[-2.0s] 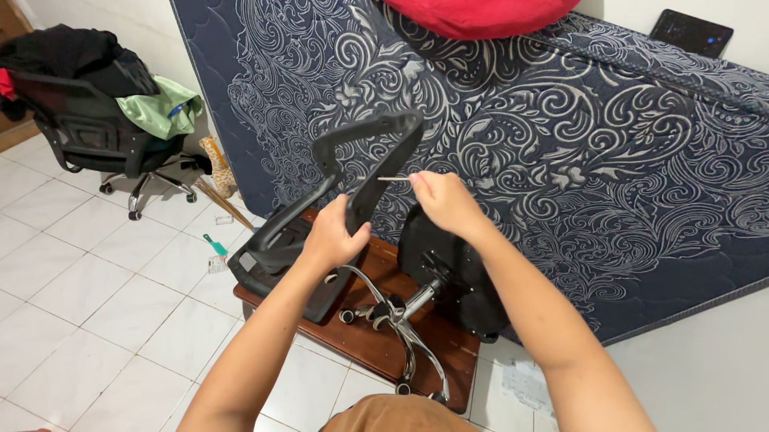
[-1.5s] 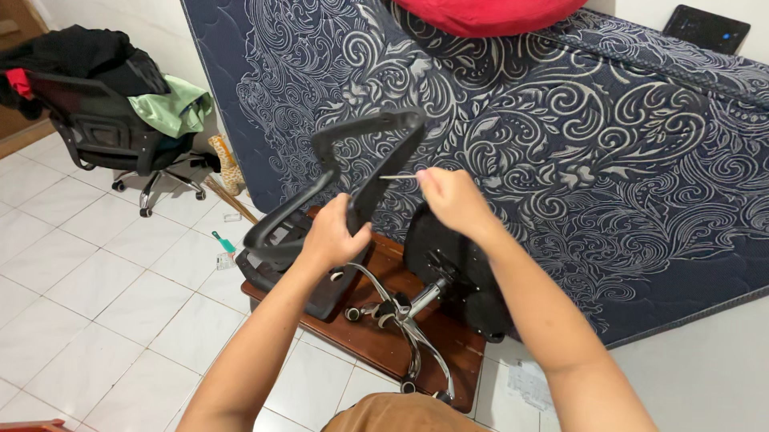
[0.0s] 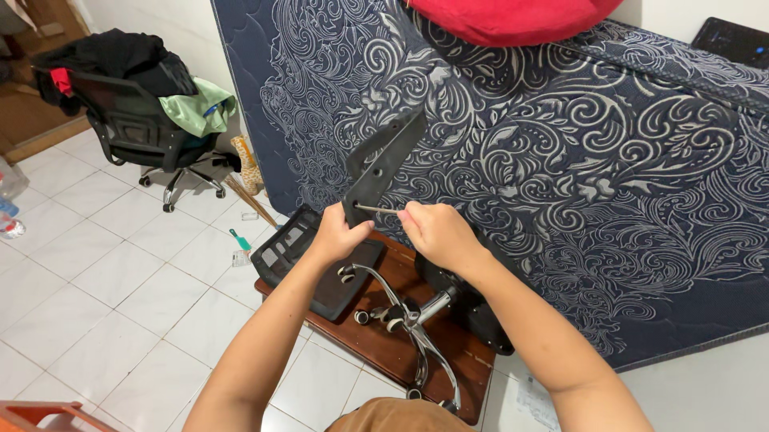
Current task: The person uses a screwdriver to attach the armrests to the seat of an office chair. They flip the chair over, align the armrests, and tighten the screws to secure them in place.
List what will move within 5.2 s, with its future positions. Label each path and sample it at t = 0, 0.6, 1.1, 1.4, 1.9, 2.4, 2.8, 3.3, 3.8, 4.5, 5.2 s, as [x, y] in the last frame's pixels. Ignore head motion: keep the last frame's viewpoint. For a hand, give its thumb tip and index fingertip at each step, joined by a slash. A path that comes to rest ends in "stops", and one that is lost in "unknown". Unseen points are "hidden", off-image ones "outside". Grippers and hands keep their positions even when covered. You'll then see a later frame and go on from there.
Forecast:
metal hex key: [380, 210] [383, 212] [393, 212] [392, 212] [392, 214] [380, 224] [363, 230] [358, 182] hidden hidden hidden
black mesh backrest with armrest: [334, 222] [333, 221] [331, 221] [332, 219] [329, 219] [330, 223] [322, 231] [302, 228] [270, 213] [313, 251] [316, 272]
left hand: [369, 224]/[367, 211] [373, 228]/[366, 216] [377, 225]/[365, 212] [377, 225]/[365, 211] [376, 225]/[363, 212] [371, 234]/[364, 225] [353, 240]/[341, 232] [255, 220]/[258, 216] [189, 176]/[223, 173] [270, 189]/[284, 194] [282, 222]/[288, 229]
right hand: [400, 215]/[416, 224] [400, 213]/[409, 234] [412, 208]/[422, 231] [415, 210]/[423, 232] [409, 218]/[417, 239] [394, 231]/[407, 238] [378, 238]/[388, 247] [375, 193]/[373, 210] [316, 209]/[327, 213] [314, 232]/[329, 238] [324, 241]/[341, 247]

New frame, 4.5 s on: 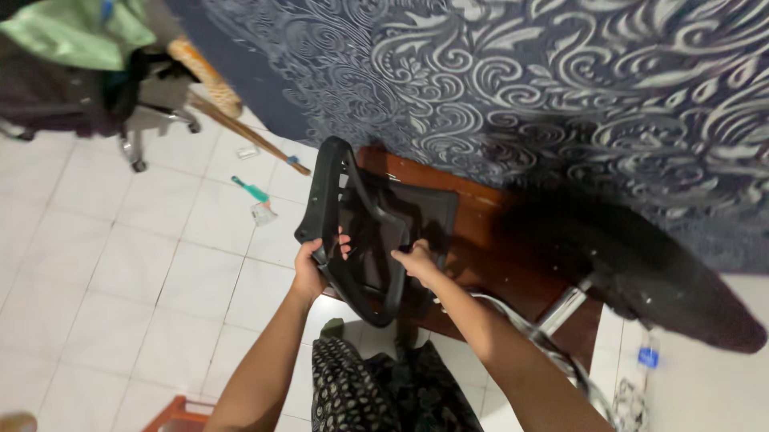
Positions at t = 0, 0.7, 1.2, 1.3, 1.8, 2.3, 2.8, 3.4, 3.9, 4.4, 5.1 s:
metal hex key: hidden hidden hidden hidden [664, 393] outside outside outside [768, 265] outside outside
black chair seat with chrome wheeled base: [585, 286] [585, 286] [585, 286] [585, 286] [585, 286] [585, 286] [585, 286] [597, 272] [567, 260] [570, 258] [573, 263]
left hand: [317, 240]/[338, 228] [332, 231]/[342, 233] [333, 219]/[332, 225] [337, 207]/[336, 213] [438, 242]/[434, 241] [602, 379]/[582, 364] [644, 356]/[620, 340] [516, 339]/[510, 333] [566, 346]/[569, 348] [572, 338]/[574, 345] [592, 347]/[595, 362]
right hand: [393, 252]/[413, 246] [397, 237]/[420, 235] [415, 226]/[427, 222] [438, 233]/[440, 233] outside outside outside outside [732, 310]/outside [741, 309]/outside outside

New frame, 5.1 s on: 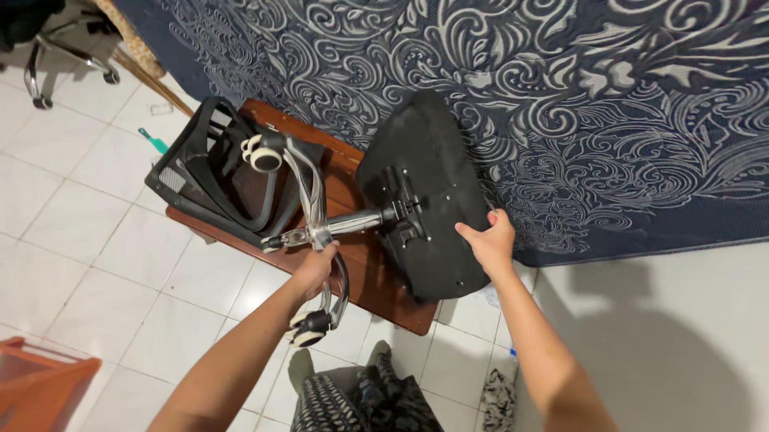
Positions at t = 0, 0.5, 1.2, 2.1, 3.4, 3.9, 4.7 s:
metal hex key: [490, 202] [512, 209] hidden hidden hidden hidden hidden
black chair seat with chrome wheeled base: [390, 215] [390, 209] [415, 206] [430, 208] [437, 207] [402, 232] [390, 235]
left hand: [335, 241]/[338, 257] [355, 216]/[360, 237] [426, 199]/[424, 220] [336, 232]/[326, 251] [300, 218]/[299, 213] [315, 215]/[304, 198] [356, 216]/[351, 196]
right hand: [459, 226]/[486, 215] [481, 226]/[498, 215] [521, 238]/[529, 229] [536, 242]/[541, 239] [384, 284]/[411, 281] [401, 283]/[418, 272] [422, 273]/[431, 266]

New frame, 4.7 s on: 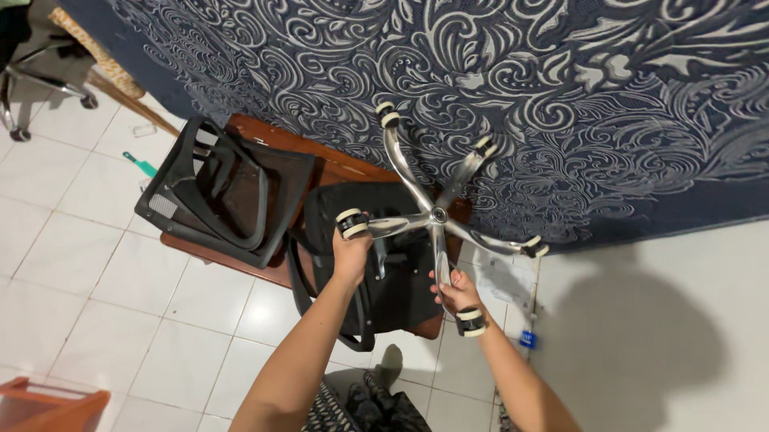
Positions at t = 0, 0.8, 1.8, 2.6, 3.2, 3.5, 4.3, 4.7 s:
black chair seat with chrome wheeled base: [399, 245] [411, 250] [417, 234] [418, 241] stops
left hand: [370, 235]/[363, 215] [354, 270]/[343, 255] [363, 298]/[341, 285] [369, 298]/[347, 279] [368, 298]/[346, 280] [373, 300]/[347, 280] [409, 311]/[409, 307] [409, 312]/[408, 308]
right hand: [438, 285]/[447, 278] [470, 284]/[450, 290] [422, 325]/[421, 325] [415, 312]/[420, 319] [417, 323]/[416, 324] [426, 319]/[429, 314] [416, 305]/[426, 295] [416, 300]/[426, 317]

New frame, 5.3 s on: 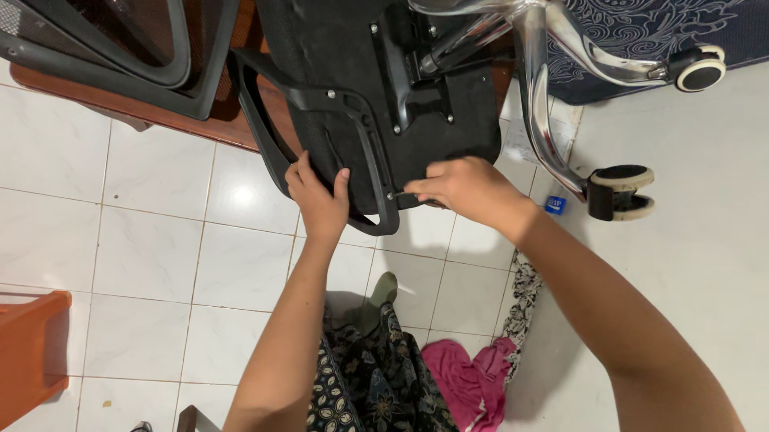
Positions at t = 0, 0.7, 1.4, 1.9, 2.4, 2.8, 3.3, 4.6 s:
metal hex key: [405, 194] [414, 194] [419, 190] [419, 185] [421, 195] [416, 187] stops
right hand: [428, 197]/[411, 189] [436, 201]/[438, 198] [438, 189]/[433, 185] [427, 197]/[428, 177] [439, 203]/[433, 191] [426, 189]/[422, 184] [425, 199]/[435, 175] [429, 193]/[434, 182]

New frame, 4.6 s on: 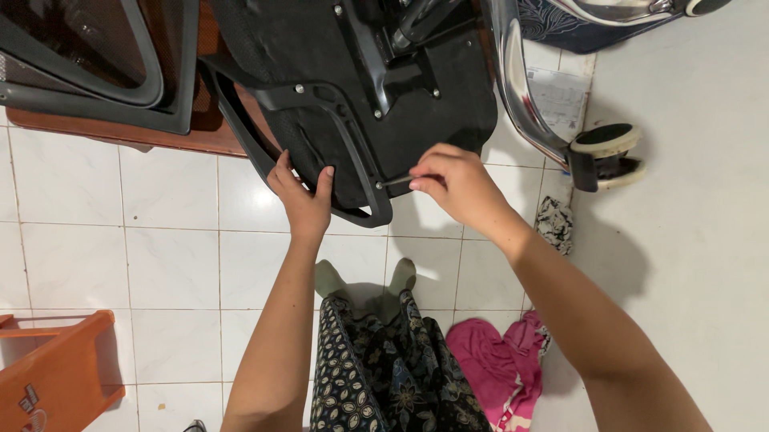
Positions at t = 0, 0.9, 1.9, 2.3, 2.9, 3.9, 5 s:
left hand: [331, 169]/[284, 151] [330, 167]/[284, 148] [330, 167]/[285, 147] [342, 174]/[308, 146] [380, 194]/[378, 183] [382, 193]/[379, 182] [386, 195]/[376, 182]
right hand: [410, 185]/[414, 173] [407, 190]/[412, 182] [411, 186]/[411, 174] [408, 200]/[412, 179] [416, 186]/[413, 174] [410, 196]/[409, 187] [421, 186]/[404, 177]

